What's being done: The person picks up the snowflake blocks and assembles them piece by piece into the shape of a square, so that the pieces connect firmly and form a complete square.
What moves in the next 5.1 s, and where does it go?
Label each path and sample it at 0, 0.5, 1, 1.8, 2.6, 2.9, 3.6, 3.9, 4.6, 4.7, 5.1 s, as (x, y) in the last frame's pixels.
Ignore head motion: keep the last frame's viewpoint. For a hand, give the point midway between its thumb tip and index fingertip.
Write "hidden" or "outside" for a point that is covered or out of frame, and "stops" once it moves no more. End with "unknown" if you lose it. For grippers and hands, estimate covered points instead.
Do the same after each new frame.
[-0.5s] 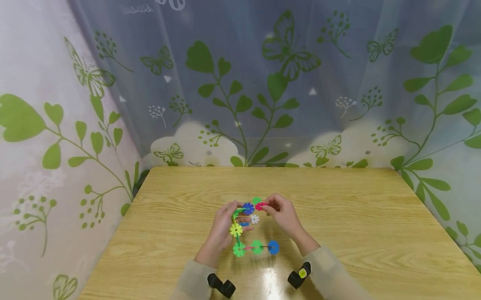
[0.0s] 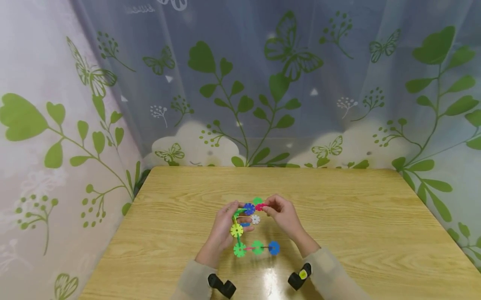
multicolored snowflake block assembly: (237, 230) (238, 232) (239, 233) (239, 232) (239, 240) (241, 242) (234, 240) (231, 240) (227, 236) stops
pink snowflake block: (260, 207) (259, 208) (260, 211) (260, 208) (258, 211) (258, 212) (248, 211) (244, 211) (240, 207) stops
left hand: (242, 201) (244, 202) (245, 203) (245, 203) (249, 206) (251, 207) (243, 205) (239, 205) (236, 201) stops
right hand: (263, 204) (262, 205) (262, 207) (261, 205) (259, 208) (260, 208) (260, 206) (259, 207) (253, 215) stops

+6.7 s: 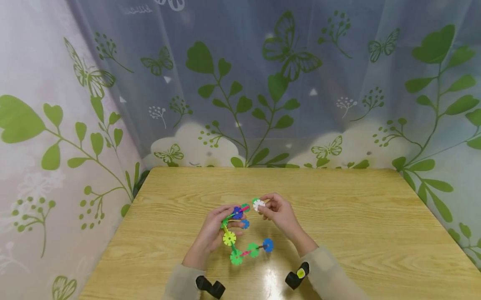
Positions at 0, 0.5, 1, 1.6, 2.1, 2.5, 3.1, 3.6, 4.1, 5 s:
pink snowflake block: (245, 209) (246, 209) (246, 212) (245, 215) (245, 218) (245, 219) (243, 213) stops
white snowflake block: (259, 205) (255, 205) (252, 209) (251, 210) (251, 214) (250, 215) (250, 209) (252, 208) (255, 206) (250, 210)
right hand: (259, 200) (256, 200) (253, 204) (251, 208) (252, 211) (251, 213) (251, 205) (254, 202) (256, 201) (252, 206)

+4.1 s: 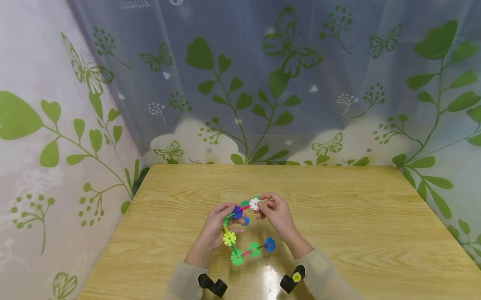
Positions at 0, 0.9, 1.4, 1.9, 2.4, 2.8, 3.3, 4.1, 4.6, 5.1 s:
multicolored snowflake block assembly: (229, 238) (230, 240) (232, 240) (236, 239) (245, 249) (245, 255) (241, 255) (233, 250) (230, 246) (229, 247)
pink snowflake block: (245, 208) (244, 211) (246, 210) (248, 208) (246, 214) hidden hidden hidden (227, 215) (225, 216)
white snowflake block: (255, 203) (250, 207) (253, 206) (255, 203) (251, 208) (247, 213) (243, 212) (230, 208) stops
left hand: (238, 202) (240, 205) (241, 204) (243, 204) (246, 206) (250, 209) (246, 208) (233, 203) (230, 200) (229, 200)
right hand: (256, 198) (252, 203) (255, 200) (256, 197) (252, 200) (248, 204) (248, 203) (259, 194) (260, 192) (254, 194)

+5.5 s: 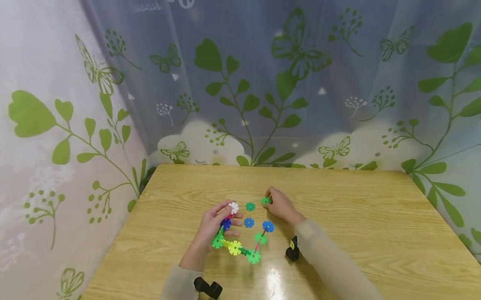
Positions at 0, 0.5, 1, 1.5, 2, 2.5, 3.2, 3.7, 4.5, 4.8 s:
multicolored snowflake block assembly: (234, 247) (237, 250) (239, 249) (245, 246) (247, 245) (250, 243) (253, 240) (252, 243) stops
white snowflake block: (233, 208) (236, 209) (237, 208) (240, 205) stops
light green snowflake block: (265, 202) (272, 201) (266, 199) (253, 206) (249, 206) stops
left hand: (234, 201) (238, 204) (239, 201) (241, 198) (242, 199) (244, 200) stops
right hand: (263, 198) (271, 197) (266, 196) (254, 205) (251, 208) (251, 208) (253, 207) (253, 209) (251, 206) (250, 206)

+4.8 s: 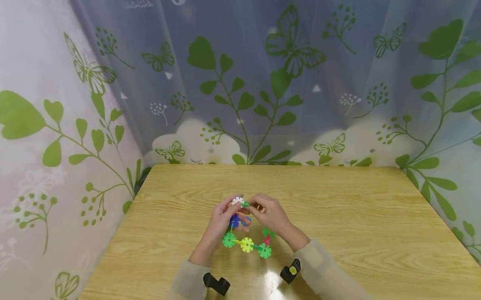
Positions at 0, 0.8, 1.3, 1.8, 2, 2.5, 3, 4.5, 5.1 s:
multicolored snowflake block assembly: (247, 245) (246, 247) (240, 247) (236, 252) (233, 255) (236, 255) (237, 253) (246, 239) (247, 237)
pink snowflake block: hidden (234, 215) (228, 216) (226, 220) (224, 221) (227, 221) (227, 220) (226, 211) (227, 211)
white snowflake block: (238, 202) (237, 205) (231, 207) (230, 211) (229, 213) (231, 212) (231, 212) (228, 201) (228, 201)
light green snowflake block: (244, 204) (243, 207) (237, 208) (237, 213) (236, 215) (238, 216) (237, 214) (236, 202) (236, 201)
left hand: (242, 196) (238, 198) (234, 199) (233, 202) (232, 204) (234, 204) (234, 203) (230, 194) (231, 194)
right hand: (246, 204) (245, 205) (253, 197) (251, 195) (248, 200) (248, 204) (256, 201) (248, 195) (248, 196)

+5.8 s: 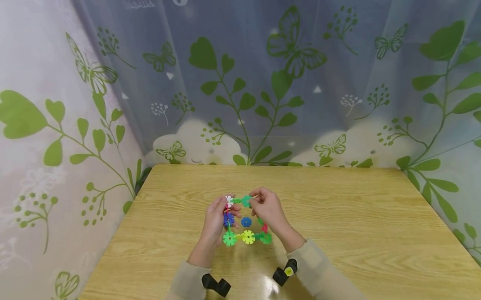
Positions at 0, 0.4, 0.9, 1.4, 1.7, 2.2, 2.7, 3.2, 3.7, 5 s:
multicolored snowflake block assembly: (248, 238) (249, 238) (249, 241) (248, 241) (247, 242) (245, 245) (232, 244) (222, 235) (220, 234) (229, 238)
pink snowflake block: (227, 210) (229, 211) (230, 212) (228, 213) (227, 215) (226, 216) (213, 216) (199, 212) (198, 212) (207, 214)
white snowflake block: (229, 201) (230, 202) (231, 202) (229, 203) (229, 206) (229, 208) (217, 207) (202, 203) (201, 203) (210, 205)
light green snowflake block: (237, 201) (238, 202) (238, 203) (236, 203) (235, 204) (235, 206) (222, 205) (207, 200) (206, 200) (215, 201)
dark green snowflake block: (247, 201) (246, 202) (245, 202) (244, 202) (244, 204) (243, 206) (230, 205) (215, 198) (214, 198) (223, 201)
blue snowflake block: (246, 222) (246, 222) (246, 222) (246, 222) (246, 222) (246, 222) (246, 222) (246, 222) (246, 221) (248, 203)
left hand: (232, 194) (233, 195) (234, 195) (235, 195) (236, 196) (235, 198) (223, 197) (208, 192) (206, 192) (215, 194)
right hand: (249, 195) (248, 196) (247, 197) (247, 197) (246, 198) (245, 199) (251, 197) (251, 209) (246, 218) (251, 201)

